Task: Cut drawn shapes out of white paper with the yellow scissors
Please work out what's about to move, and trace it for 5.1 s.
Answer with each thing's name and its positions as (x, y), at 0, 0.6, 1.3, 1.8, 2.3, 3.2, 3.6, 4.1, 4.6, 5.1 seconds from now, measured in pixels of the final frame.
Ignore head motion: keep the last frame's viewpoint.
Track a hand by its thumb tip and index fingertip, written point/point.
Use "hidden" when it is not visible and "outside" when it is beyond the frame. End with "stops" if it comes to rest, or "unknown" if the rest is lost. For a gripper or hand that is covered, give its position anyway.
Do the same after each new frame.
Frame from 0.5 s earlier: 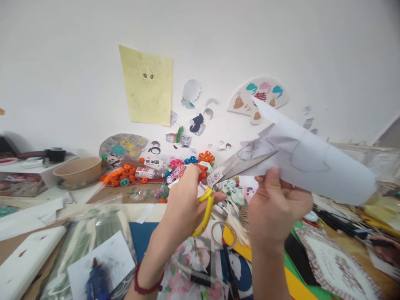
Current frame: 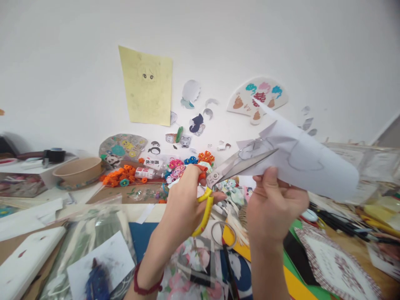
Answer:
scissors with yellow and red handles: (216, 176) (214, 176) (214, 177) (214, 177) (214, 177) (183, 163) (181, 166) (194, 171) (191, 173) (184, 173)
white paper with drawn shapes: (297, 155) (297, 155) (301, 154) (303, 154) (303, 155) (287, 154) (265, 155) (264, 155) (264, 155) (259, 157)
left hand: (220, 188)/(199, 187) (221, 187)/(199, 187) (215, 185)/(200, 185) (212, 186)/(200, 185) (210, 187)/(201, 186) (208, 176)/(190, 180) (207, 174)/(191, 180) (209, 179)/(199, 183) (209, 179)/(197, 183) (206, 176)/(194, 186)
right hand: (265, 166)/(282, 157) (266, 165)/(279, 158) (269, 166)/(285, 159) (270, 166)/(282, 162) (271, 166)/(285, 161) (259, 164)/(263, 167) (243, 167)/(252, 162) (247, 168)/(255, 158) (243, 168)/(252, 161) (244, 169)/(249, 163)

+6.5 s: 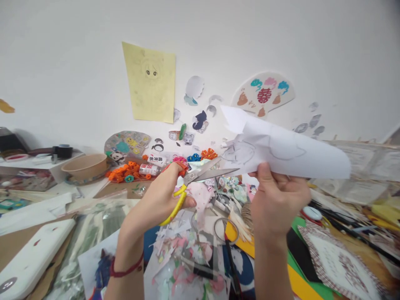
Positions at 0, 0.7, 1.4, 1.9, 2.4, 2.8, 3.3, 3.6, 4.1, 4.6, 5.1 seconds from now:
scissors with yellow and red handles: (193, 176) (199, 174) (200, 174) (200, 175) (200, 177) (203, 180) (207, 181) stops
white paper with drawn shapes: (281, 148) (271, 151) (274, 151) (275, 151) (279, 150) (287, 151) (293, 153) (293, 154) stops
left hand: (189, 196)/(183, 182) (196, 194)/(191, 177) (196, 190)/(190, 178) (199, 185)/(187, 181) (198, 186)/(186, 180) (199, 190)/(189, 180) (204, 195)/(194, 182) (203, 192)/(193, 182) stops
right hand: (261, 162)/(268, 156) (248, 163)/(253, 163) (249, 164)/(255, 159) (248, 165)/(255, 164) (252, 166)/(264, 163) (257, 166)/(269, 162) (262, 167)/(272, 165) (263, 168)/(275, 162) (262, 168)/(281, 158) (263, 169)/(286, 156) (262, 169)/(282, 162)

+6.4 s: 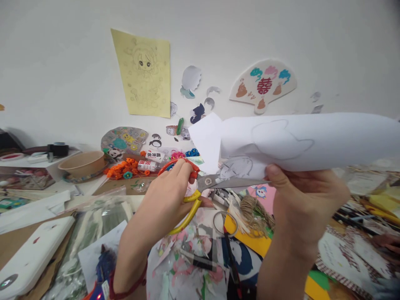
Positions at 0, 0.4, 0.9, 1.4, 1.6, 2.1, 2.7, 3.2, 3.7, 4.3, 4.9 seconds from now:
white paper with drawn shapes: (288, 144) (287, 145) (288, 144) (284, 143) (271, 148) (274, 145) (271, 147) (269, 148) (264, 149) (269, 148) (270, 146)
left hand: (202, 194)/(197, 176) (203, 193)/(194, 178) (201, 192)/(193, 181) (200, 193)/(192, 184) (203, 195)/(190, 188) (201, 196)/(191, 188) (201, 196)/(192, 189) (203, 198)/(194, 182) (212, 209)/(196, 179) (201, 195)/(195, 178) (206, 194)/(198, 179)

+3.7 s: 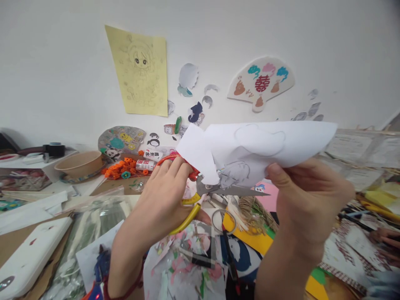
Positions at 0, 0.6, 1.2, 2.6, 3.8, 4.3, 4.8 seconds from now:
white paper with drawn shapes: (261, 148) (266, 146) (266, 144) (271, 143) (275, 142) (277, 140) (300, 136)
left hand: (209, 207)/(194, 178) (199, 194)/(193, 177) (203, 193)/(195, 178) (201, 195)/(194, 183) (198, 194)/(188, 185) (198, 195)/(188, 181) (198, 198)/(192, 185)
right hand: (265, 166)/(279, 157) (267, 165)/(278, 161) (263, 164)/(275, 158) (267, 164)/(282, 158) (266, 164)/(279, 159) (268, 163)/(281, 157) (279, 158)/(292, 161)

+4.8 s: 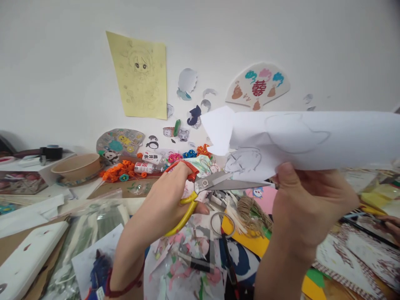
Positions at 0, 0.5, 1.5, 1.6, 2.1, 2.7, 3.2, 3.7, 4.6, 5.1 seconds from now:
scissors with yellow and red handles: (204, 183) (207, 181) (209, 177) (209, 176) (210, 177) (210, 179) (215, 175) (216, 173) (218, 174) (218, 175)
white paper with drawn shapes: (295, 140) (300, 139) (314, 139) (316, 138) (312, 139) (316, 137) (313, 140) stops
left hand: (197, 200)/(191, 188) (196, 198)/(195, 184) (205, 191)/(192, 183) (204, 191)/(191, 184) (205, 192)/(192, 183) (204, 195)/(195, 181) (217, 191)/(204, 180) (221, 184)/(200, 185) stops
right hand: (275, 161)/(288, 164) (274, 161)/(284, 163) (277, 164)/(300, 156) (278, 163)/(301, 154) (278, 163)/(296, 157) (289, 161)/(321, 150) (278, 160)/(302, 151) (279, 158)/(306, 147) (278, 158)/(307, 146) (279, 158)/(307, 144)

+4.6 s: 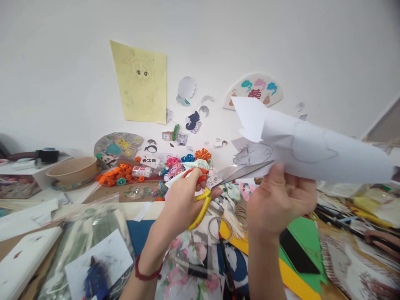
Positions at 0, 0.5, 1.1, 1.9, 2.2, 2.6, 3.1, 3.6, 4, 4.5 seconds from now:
scissors with yellow and red handles: (216, 178) (216, 179) (216, 181) (217, 181) (217, 182) (217, 182) (215, 182) (200, 182) (177, 160) (188, 164)
white paper with drawn shapes: (302, 148) (302, 149) (307, 144) (311, 147) (310, 147) (308, 146) (303, 144) (288, 144) (268, 144) (259, 147)
left hand: (217, 189)/(200, 189) (218, 189)/(200, 190) (214, 189)/(199, 189) (213, 190)/(199, 189) (213, 189)/(199, 189) (211, 189)/(198, 189) (210, 189)/(197, 189) (195, 196)/(185, 189) (201, 174)/(184, 179) (214, 175)/(195, 181)
right hand: (271, 164)/(297, 152) (272, 163)/(296, 150) (276, 163)/(305, 151) (276, 162)/(309, 151) (277, 162)/(310, 151) (277, 163)/(308, 152) (274, 161)/(301, 154) (270, 158)/(289, 149) (252, 160)/(269, 149) (241, 161)/(255, 152)

